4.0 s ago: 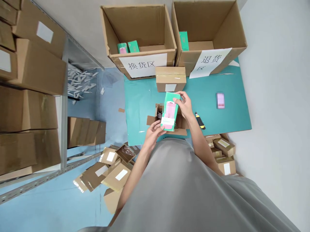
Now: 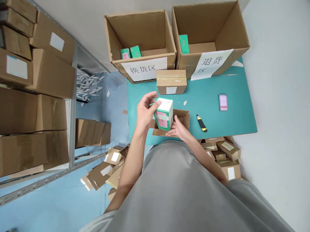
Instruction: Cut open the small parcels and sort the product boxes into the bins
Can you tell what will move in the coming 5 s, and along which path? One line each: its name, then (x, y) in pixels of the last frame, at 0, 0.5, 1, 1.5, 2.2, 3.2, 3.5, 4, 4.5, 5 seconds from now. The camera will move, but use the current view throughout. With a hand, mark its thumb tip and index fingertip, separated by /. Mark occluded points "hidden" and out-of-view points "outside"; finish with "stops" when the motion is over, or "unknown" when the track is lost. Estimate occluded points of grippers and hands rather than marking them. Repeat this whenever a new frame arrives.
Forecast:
green and white product box with pink picture: (164, 114) (168, 113) (168, 102) (131, 43) (118, 51) (120, 48) stops
open small carton with paper filler: (176, 122) (176, 122) (176, 122) (176, 122) (176, 122) (167, 122) (145, 130) (92, 174) (96, 169) (101, 164)
left hand: (162, 102)/(156, 95) (153, 109)/(152, 105) (162, 111)/(158, 109) (125, 54)/(123, 54) (119, 63)/(122, 59) (158, 124)/(153, 118) (139, 137)/(133, 133) (99, 181)/(95, 182) unknown
right hand: (166, 121)/(166, 117) (180, 119)/(179, 115) (169, 88)/(173, 82) (123, 47)/(129, 37) (124, 61)/(123, 60) (175, 124)/(178, 119) (157, 130)/(160, 120) (103, 161)/(102, 146) (111, 174)/(106, 171) (156, 136)/(154, 133)

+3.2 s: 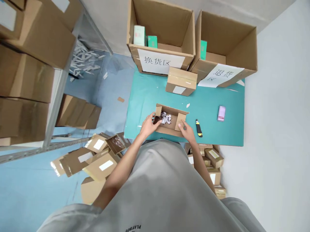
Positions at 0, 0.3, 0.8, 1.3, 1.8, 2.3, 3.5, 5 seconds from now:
open small carton with paper filler: (170, 121) (156, 121) (114, 141) (103, 145) (93, 149) stops
wide brown parcel with taped-over white label: hidden hidden hidden hidden hidden hidden (176, 205) (170, 179)
left hand: (161, 121)/(156, 113) (138, 129)/(133, 123) (85, 168)/(78, 169) unknown
right hand: (178, 124)/(180, 120) (159, 126)/(163, 117) (94, 147)/(95, 130) (98, 163)/(93, 158) (154, 132)/(153, 128) (184, 128)/(183, 126) (154, 201)/(155, 197) (166, 187)/(162, 186)

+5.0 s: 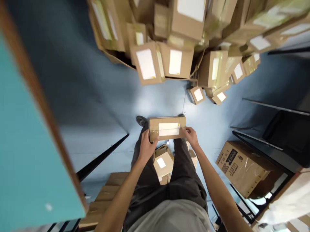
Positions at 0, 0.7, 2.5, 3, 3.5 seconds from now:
small brown parcel with yellow tape and label: (197, 95) hidden (193, 96) (189, 111) (113, 112)
left hand: (158, 135)/(152, 128) outside (189, 94)/(189, 89) (183, 113)/(179, 107) (67, 157)/(16, 134)
right hand: (183, 127)/(183, 127) outside (199, 99)/(201, 97) unknown

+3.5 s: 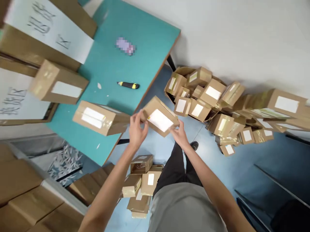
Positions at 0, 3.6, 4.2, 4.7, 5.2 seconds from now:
small brown parcel with yellow tape and label: (159, 117) hidden (115, 93) (115, 93) (118, 105)
small taped brown parcel with narrow label: (228, 149) (194, 144) (149, 104) (125, 77) (120, 87)
left hand: (145, 122)/(143, 111) (187, 144)/(186, 140) (137, 110)/(128, 95) (105, 70)/(104, 65) (98, 125)/(100, 128)
right hand: (168, 128)/(175, 118) (201, 144)/(203, 145) (163, 113)/(167, 104) (127, 78)/(138, 77) (113, 88)/(120, 84)

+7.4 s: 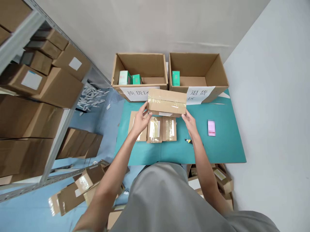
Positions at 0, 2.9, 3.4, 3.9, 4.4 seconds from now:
long taped brown parcel with white label: (167, 103) (160, 153) (160, 145) (160, 141) (159, 140)
left hand: (153, 112)/(149, 102) (145, 162)/(146, 156) (144, 155)/(146, 147) (147, 159)/(146, 150) (145, 156)/(146, 152)
right hand: (181, 114)/(182, 106) (172, 157)/(171, 154) (170, 151)/(173, 145) (170, 150)/(171, 147) (169, 153)/(171, 147)

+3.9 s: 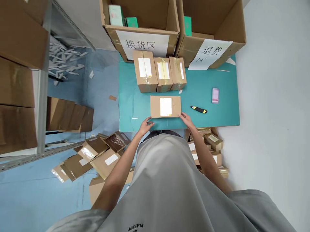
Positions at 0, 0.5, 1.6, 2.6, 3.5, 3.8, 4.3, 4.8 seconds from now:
left hand: (154, 123)/(152, 116) (153, 121)/(152, 117) (156, 124)/(154, 116) (152, 117)/(153, 117) (155, 112)/(154, 113) (153, 114)/(153, 115) (158, 123)/(156, 119) (154, 115)/(152, 114)
right hand: (178, 114)/(178, 112) (178, 116)/(178, 113) (180, 119)/(180, 112) (183, 113)/(179, 116) (183, 107)/(182, 109) (184, 109)/(182, 111) (180, 119)/(179, 115) (180, 108)/(178, 113)

